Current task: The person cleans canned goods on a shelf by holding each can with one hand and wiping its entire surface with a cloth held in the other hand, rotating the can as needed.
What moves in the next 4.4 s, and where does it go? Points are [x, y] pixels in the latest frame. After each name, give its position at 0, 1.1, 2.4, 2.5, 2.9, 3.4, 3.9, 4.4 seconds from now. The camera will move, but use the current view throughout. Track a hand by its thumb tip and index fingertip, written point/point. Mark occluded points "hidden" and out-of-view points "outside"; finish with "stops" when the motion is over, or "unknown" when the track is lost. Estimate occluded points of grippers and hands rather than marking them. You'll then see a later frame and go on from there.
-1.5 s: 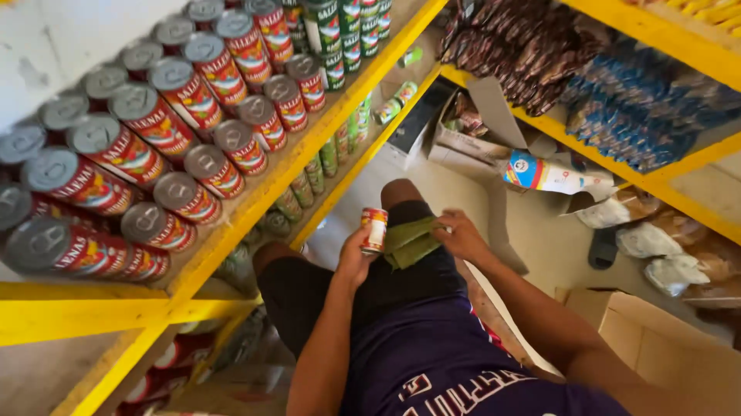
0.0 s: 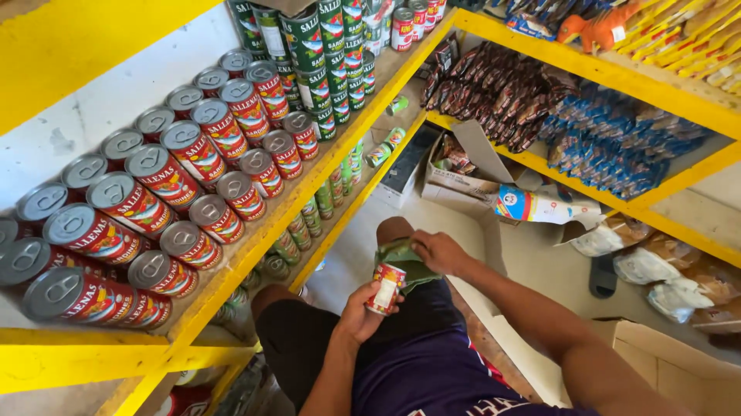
small red sardine can: [386, 289] [381, 273] [352, 258] [353, 259] [368, 268] [370, 288] [353, 287] [364, 306]
olive green cloth: [409, 262] [418, 272] [371, 277] [377, 275] [376, 290] [393, 294] [373, 292] [386, 288]
left hand: [376, 282]/[392, 283] [372, 268]/[388, 262] [344, 275]/[344, 260] [347, 276]/[347, 260] [347, 283]/[368, 269] [371, 304]/[356, 295] [352, 302]/[342, 292] [344, 292]/[365, 294]
right hand: [413, 249]/[412, 246] [419, 269]/[431, 254] [389, 261]/[371, 234] [386, 256]/[376, 230] [371, 281]/[370, 238] [391, 282]/[369, 247] [371, 291]/[382, 251] [377, 301]/[366, 249]

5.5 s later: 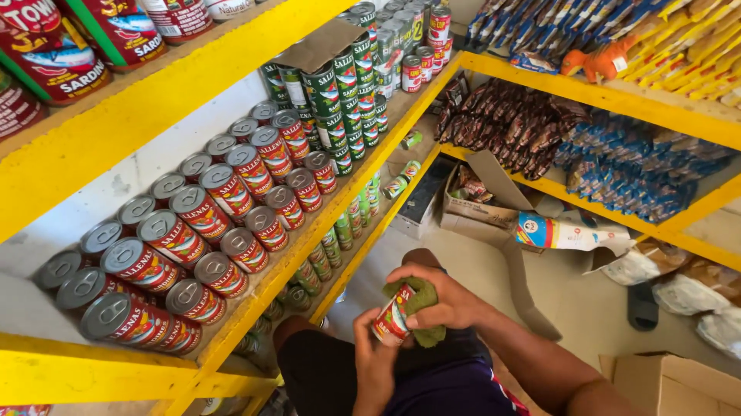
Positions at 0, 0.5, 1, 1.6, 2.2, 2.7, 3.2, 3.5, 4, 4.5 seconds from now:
small red sardine can: [394, 315] [396, 314] [393, 315] [396, 310] [391, 314] [384, 312] [388, 359] [373, 346] [371, 326] [373, 329]
olive green cloth: [423, 309] [421, 305] [420, 305] [421, 300] [408, 295] [402, 311] [405, 346] [403, 331] [394, 323] [391, 323]
left hand: [385, 331]/[379, 308] [404, 338]/[383, 310] [395, 334]/[389, 312] [394, 329]/[380, 309] [408, 333]/[375, 315] [401, 353]/[373, 338] [383, 354]/[375, 313] [362, 339]/[354, 315] [344, 321]/[361, 309] [347, 321]/[363, 314]
right hand: [412, 322]/[392, 284] [410, 319]/[390, 278] [409, 319]/[388, 279] [409, 314]/[391, 275] [395, 300]/[379, 267] [393, 313]/[380, 272] [393, 337]/[370, 346] [395, 324]/[362, 323] [387, 363]/[376, 288] [394, 377]/[369, 282]

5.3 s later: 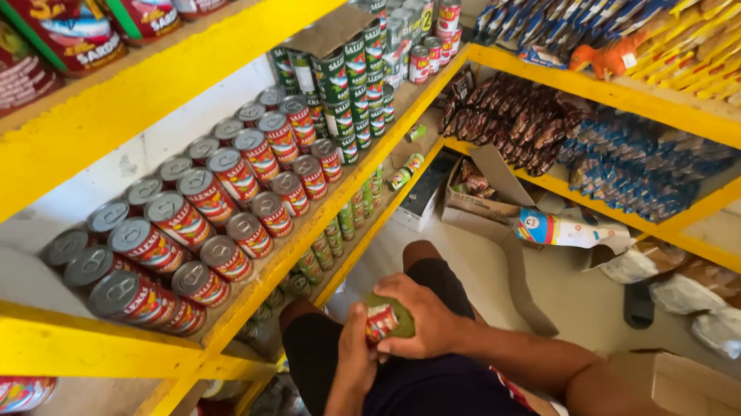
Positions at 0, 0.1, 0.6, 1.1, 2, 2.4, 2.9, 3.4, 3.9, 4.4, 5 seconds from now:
small red sardine can: [381, 322] [384, 325] [391, 322] [370, 308] [377, 321] [382, 328] [380, 337] [392, 319] [398, 331] [376, 307] [379, 306]
olive green cloth: [395, 314] [399, 317] [407, 307] [407, 330] [400, 309] [404, 319] [402, 331] [421, 308] [426, 321] [396, 324] [396, 309]
left hand: [357, 310]/[369, 310] [363, 310]/[382, 316] [363, 312]/[385, 308] [359, 313]/[349, 293] [354, 309]/[379, 306] [361, 315]/[382, 319] [365, 315]/[384, 311] [363, 316]/[395, 315] [375, 316]/[394, 313] [363, 315]/[377, 303] [369, 318]/[380, 308]
right hand: [386, 342]/[382, 286] [388, 348]/[378, 296] [397, 333]/[385, 289] [394, 306]/[381, 292] [389, 338]/[379, 290] [391, 362]/[376, 302] [385, 363]/[373, 309] [403, 325]/[390, 283] [407, 320]/[386, 289] [382, 333]/[394, 276] [389, 308]/[396, 265]

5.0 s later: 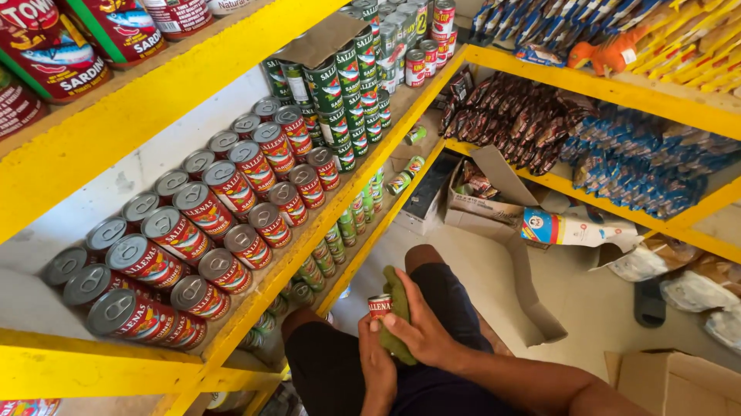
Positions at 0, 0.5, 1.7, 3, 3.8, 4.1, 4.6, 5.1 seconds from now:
small red sardine can: [381, 312] [383, 311] [386, 322] [392, 336] [385, 322] [391, 327] [365, 307] [360, 308]
olive green cloth: [397, 315] [400, 314] [395, 301] [411, 319] [405, 308] [406, 306] [383, 315] [387, 332]
left hand: [371, 324]/[382, 314] [373, 321]/[385, 313] [370, 320]/[390, 312] [375, 318]/[402, 332] [387, 325]/[378, 308] [370, 321]/[402, 321] [358, 327]/[358, 307] [357, 328]/[355, 306]
right hand: [389, 315]/[396, 271] [389, 315]/[401, 270] [394, 286]/[394, 257] [394, 332]/[369, 307] [389, 308]/[374, 286] [387, 309]/[369, 288] [374, 336]/[386, 279] [377, 320]/[376, 280]

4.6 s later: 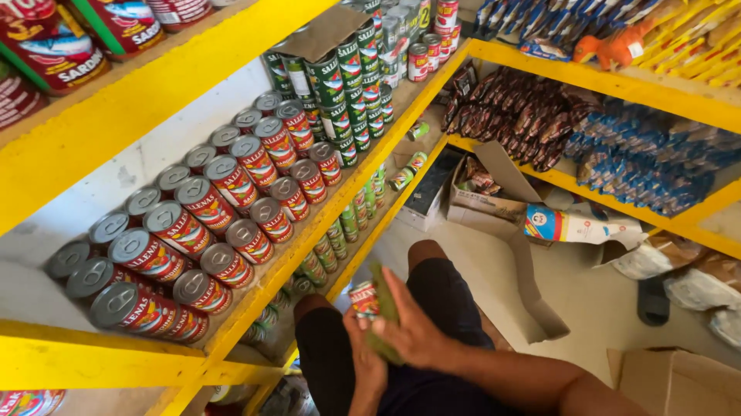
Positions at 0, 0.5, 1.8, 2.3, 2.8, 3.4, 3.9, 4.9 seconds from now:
small red sardine can: [366, 304] [361, 305] [361, 309] [378, 302] [376, 327] [379, 330] [369, 318] [375, 316]
olive green cloth: [384, 312] [388, 329] [388, 328] [409, 321] [414, 322] [390, 320] [392, 309] [392, 310]
left hand: [360, 323]/[360, 304] [358, 324]/[356, 302] [354, 327]/[352, 302] [378, 313]/[373, 299] [383, 335]/[360, 305] [365, 315]/[382, 319] [358, 312]/[366, 310] [365, 311]/[374, 313]
right hand: [375, 332]/[387, 275] [378, 317]/[377, 276] [378, 335]/[381, 280] [389, 332]/[382, 276] [400, 304]/[373, 305] [383, 363]/[369, 292] [399, 301]/[386, 270] [386, 314]/[391, 281]

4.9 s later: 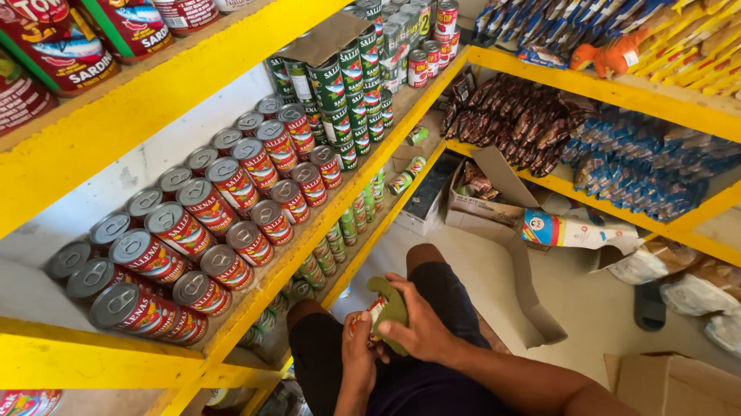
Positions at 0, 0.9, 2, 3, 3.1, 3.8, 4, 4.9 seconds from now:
small red sardine can: [375, 320] [380, 327] [379, 316] [392, 326] [392, 324] [359, 316] [363, 316] [391, 341]
olive green cloth: [393, 313] [398, 322] [405, 309] [413, 307] [411, 306] [380, 325] [382, 327] [390, 323]
left hand: [365, 315]/[374, 317] [358, 316]/[381, 325] [379, 325]/[370, 308] [372, 324]/[401, 330] [381, 328]/[396, 323] [346, 324]/[358, 307] [350, 324]/[357, 311] [368, 322]/[380, 322]
right hand: [387, 317]/[392, 285] [389, 333]/[386, 293] [392, 311]/[380, 283] [402, 324]/[384, 286] [401, 323]/[384, 287] [373, 341]/[381, 282] [370, 337]/[377, 284] [377, 315]/[366, 301]

